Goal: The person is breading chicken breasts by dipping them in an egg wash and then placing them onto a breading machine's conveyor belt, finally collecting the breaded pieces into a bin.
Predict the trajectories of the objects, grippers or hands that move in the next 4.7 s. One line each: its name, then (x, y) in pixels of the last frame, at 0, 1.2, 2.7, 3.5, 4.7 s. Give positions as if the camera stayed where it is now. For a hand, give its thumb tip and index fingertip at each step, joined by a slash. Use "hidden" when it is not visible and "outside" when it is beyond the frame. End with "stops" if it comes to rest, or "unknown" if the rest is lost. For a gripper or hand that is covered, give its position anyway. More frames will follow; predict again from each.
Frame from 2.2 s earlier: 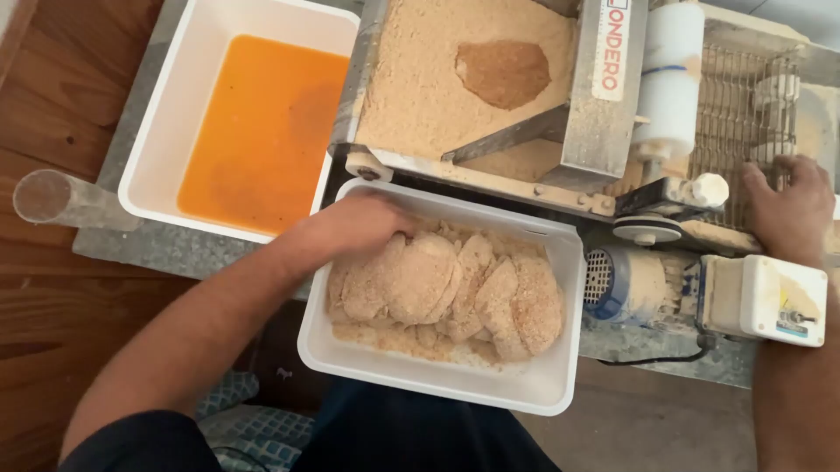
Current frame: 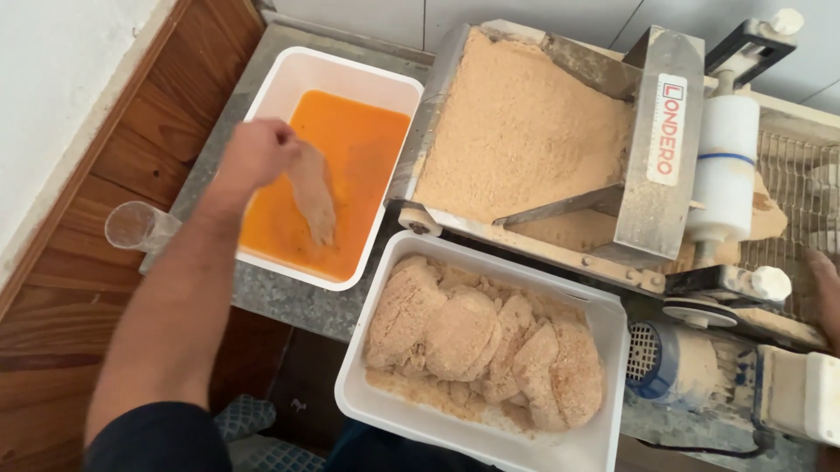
oval breaded chicken cutlet: (764, 216) (801, 224) (557, 143) (557, 143) hidden
long narrow chicken cutlet: (311, 190) (306, 172) (295, 172) (284, 156) (280, 149)
left hand: (290, 146)/(292, 147) (317, 220)/(317, 211) (238, 162)/(253, 149) (254, 143)/(264, 131) (250, 125)/(256, 124)
right hand: (812, 252)/(791, 248) outside (591, 82)/(600, 80) (794, 259)/(826, 267) (784, 251)/(839, 243)

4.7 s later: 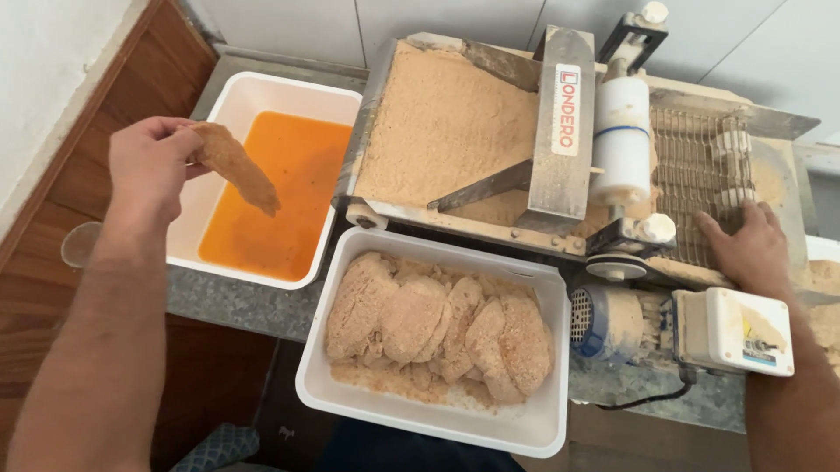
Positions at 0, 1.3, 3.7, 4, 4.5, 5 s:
oval breaded chicken cutlet: hidden (697, 179) outside stops
long narrow chicken cutlet: (239, 167) (448, 141) (682, 183) (682, 183) (686, 187) (706, 194)
left hand: (198, 137)/(203, 135) (387, 129)/(375, 115) (387, 362)/(395, 339) (401, 367)/(416, 333) (375, 351)/(386, 338) (372, 354)/(382, 338)
right hand: (699, 213)/(747, 201) (730, 192)/(745, 215) outside (782, 204)/(785, 204) (737, 196)/(742, 209) (762, 193)/(768, 195)

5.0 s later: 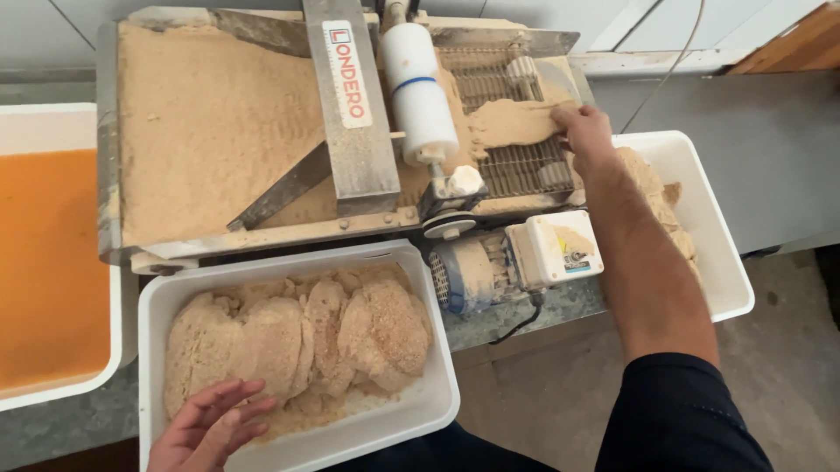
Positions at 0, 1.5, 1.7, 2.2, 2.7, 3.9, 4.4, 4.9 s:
long narrow chicken cutlet: (514, 123) (280, 92) (307, 122) (301, 130) stops
leaf-shaped chicken cutlet: hidden hidden hidden (275, 344) (268, 354) outside (50, 278) (69, 311)
left hand: (235, 414)/(243, 390) (100, 458)/(121, 426) (122, 434)/(142, 399) (272, 310)/(284, 306) (267, 319)/(303, 300) outside (111, 323)/(108, 317) (14, 286)/(14, 289)
right hand: (554, 111)/(559, 112) (197, 65)/(206, 57) (153, 152)/(162, 147) (316, 109)/(314, 96) (569, 89)/(573, 84) unknown

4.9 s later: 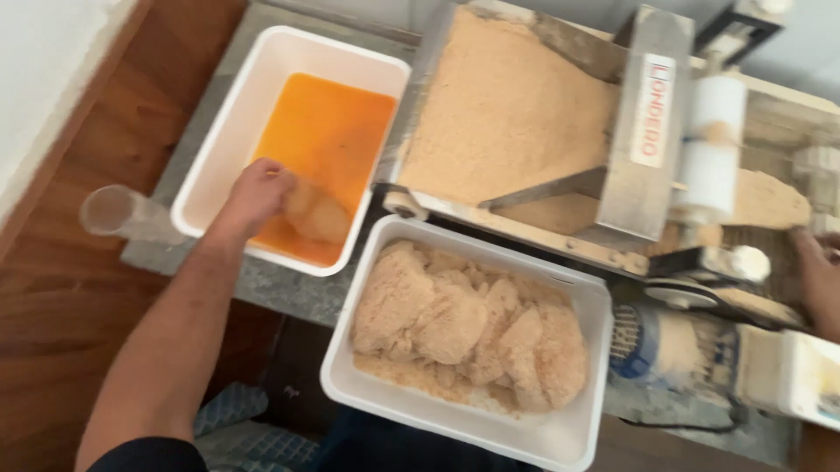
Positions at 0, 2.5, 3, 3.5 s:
long narrow chicken cutlet: (769, 201) outside outside outside
leaf-shaped chicken cutlet: (312, 210) hidden (430, 52) (510, 124)
right hand: (793, 227)/(792, 248) outside outside outside

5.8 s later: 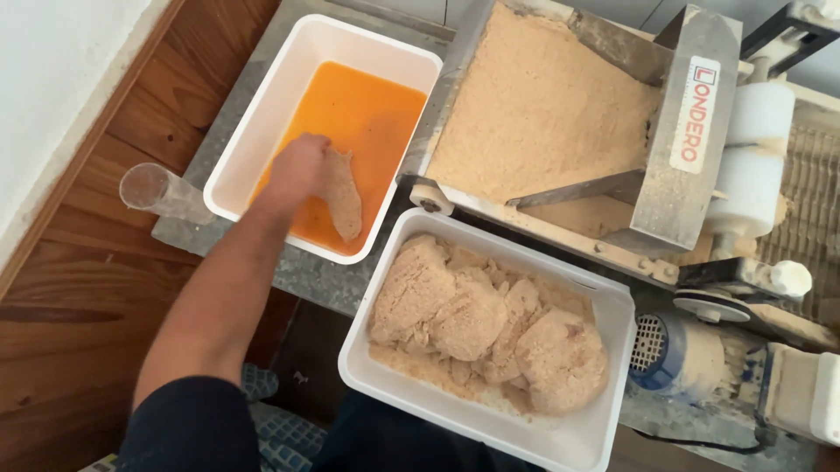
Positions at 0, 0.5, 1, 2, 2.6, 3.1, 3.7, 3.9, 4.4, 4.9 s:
leaf-shaped chicken cutlet: (548, 129) (548, 129) (818, 222) outside (641, 78) (573, 135) stops
ragged-edged chicken cutlet: (341, 194) (326, 185) (308, 115) (314, 156) (302, 145) (304, 144) (307, 137) (303, 136) (307, 130) (310, 128)
left hand: (331, 160)/(330, 148) (311, 149)/(305, 145) (292, 118)/(289, 116) (282, 138)/(281, 136) (261, 119)/(257, 118) (264, 119)/(263, 118) (278, 118)/(274, 113) (276, 117)/(273, 113) (280, 108)/(279, 105) (284, 105)/(280, 103)

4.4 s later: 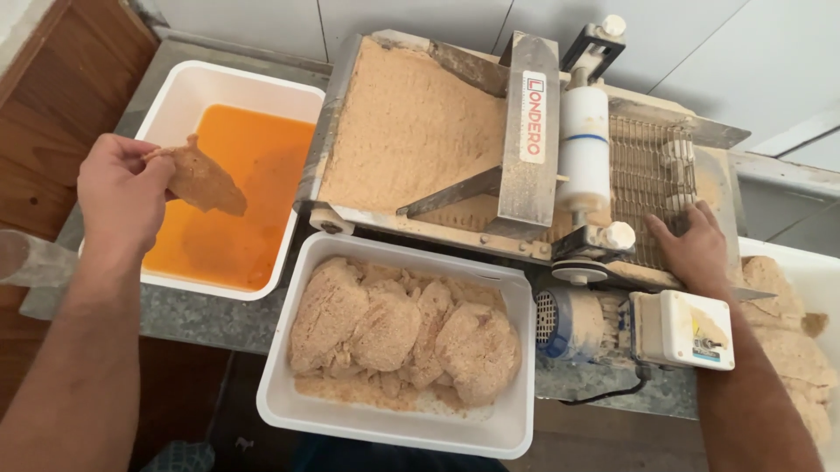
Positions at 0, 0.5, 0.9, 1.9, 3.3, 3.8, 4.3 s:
leaf-shaped chicken cutlet: (469, 152) (469, 152) (469, 152) (643, 194) outside (812, 419) (789, 426)
ragged-edged chicken cutlet: (202, 180) (204, 177) (202, 177) (398, 140) hidden hidden (568, 174)
left hand: (162, 161)/(160, 159) (166, 158)/(162, 156) (166, 156)/(156, 147) (348, 120)/(340, 106) (363, 310)/(368, 297) unknown
right hand: (646, 215)/(682, 210) (647, 216)/(687, 206) (645, 215)/(687, 205) (662, 193)/(686, 207) outside outside outside

